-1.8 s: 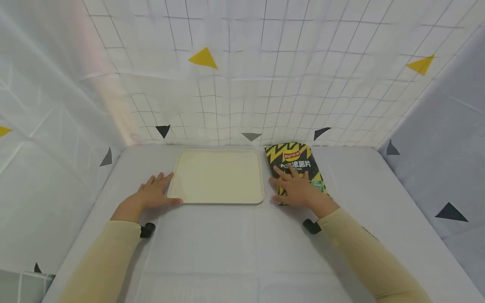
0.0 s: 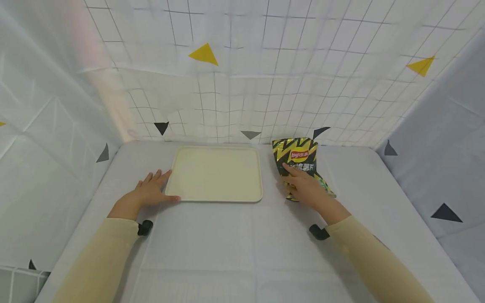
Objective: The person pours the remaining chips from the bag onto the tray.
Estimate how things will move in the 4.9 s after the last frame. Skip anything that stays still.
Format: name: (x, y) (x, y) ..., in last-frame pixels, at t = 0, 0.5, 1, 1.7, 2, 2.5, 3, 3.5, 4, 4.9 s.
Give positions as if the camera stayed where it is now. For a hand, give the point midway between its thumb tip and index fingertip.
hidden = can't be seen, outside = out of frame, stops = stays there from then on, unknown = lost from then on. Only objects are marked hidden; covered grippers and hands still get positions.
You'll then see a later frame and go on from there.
yellow and black chip bag: (299, 167) (301, 161) (302, 156) (302, 152) (305, 154) (318, 157) (325, 158) (326, 158) (320, 155) (319, 154)
right hand: (288, 183) (293, 178) (295, 173) (299, 170) (310, 168) (335, 165) (348, 167) (354, 165) (339, 168) (335, 169)

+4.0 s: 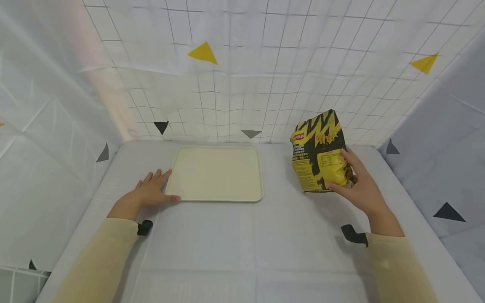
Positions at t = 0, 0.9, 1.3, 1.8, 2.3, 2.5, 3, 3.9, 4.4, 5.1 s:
yellow and black chip bag: (321, 155) (320, 154) (319, 153) (317, 154) (313, 154) (313, 153) (309, 153) (299, 154) (292, 153) (277, 151)
right hand: (340, 168) (336, 169) (337, 168) (336, 168) (335, 169) (335, 168) (331, 167) (320, 163) (313, 162) (298, 157)

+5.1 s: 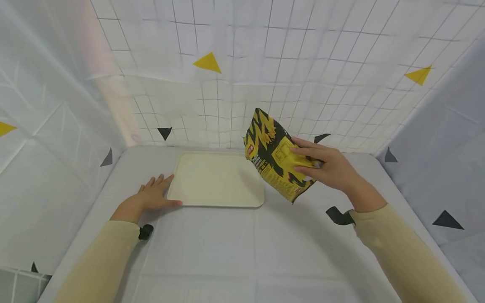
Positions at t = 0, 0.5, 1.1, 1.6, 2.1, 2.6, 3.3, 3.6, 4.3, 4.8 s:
yellow and black chip bag: (278, 157) (268, 160) (257, 167) (255, 170) (252, 167) (254, 166) (255, 163) (257, 167) (256, 166) (254, 161)
right hand: (299, 162) (285, 163) (267, 165) (262, 161) (258, 158) (261, 155) (262, 154) (263, 154) (263, 155) (264, 150)

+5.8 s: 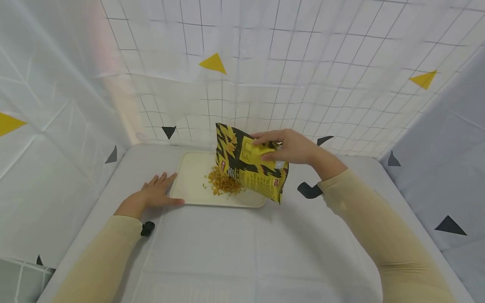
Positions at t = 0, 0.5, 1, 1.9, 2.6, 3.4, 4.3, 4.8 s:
yellow and black chip bag: (250, 162) (241, 164) (243, 165) (244, 163) (249, 160) (255, 164) (260, 161) (267, 165)
right hand: (261, 153) (252, 156) (252, 154) (252, 153) (257, 152) (264, 154) (271, 149) (276, 153)

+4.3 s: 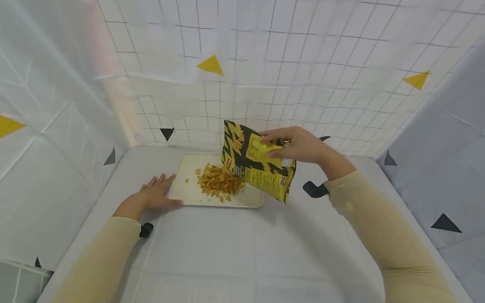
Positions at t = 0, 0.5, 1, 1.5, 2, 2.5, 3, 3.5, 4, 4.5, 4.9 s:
yellow and black chip bag: (258, 161) (264, 165) (269, 166) (270, 164) (262, 157) (257, 162) (253, 156) (255, 165) (255, 163) (258, 162) (259, 159)
right hand: (268, 149) (273, 153) (277, 153) (279, 150) (274, 147) (268, 150) (267, 148) (266, 151) (267, 151) (271, 151) (277, 152)

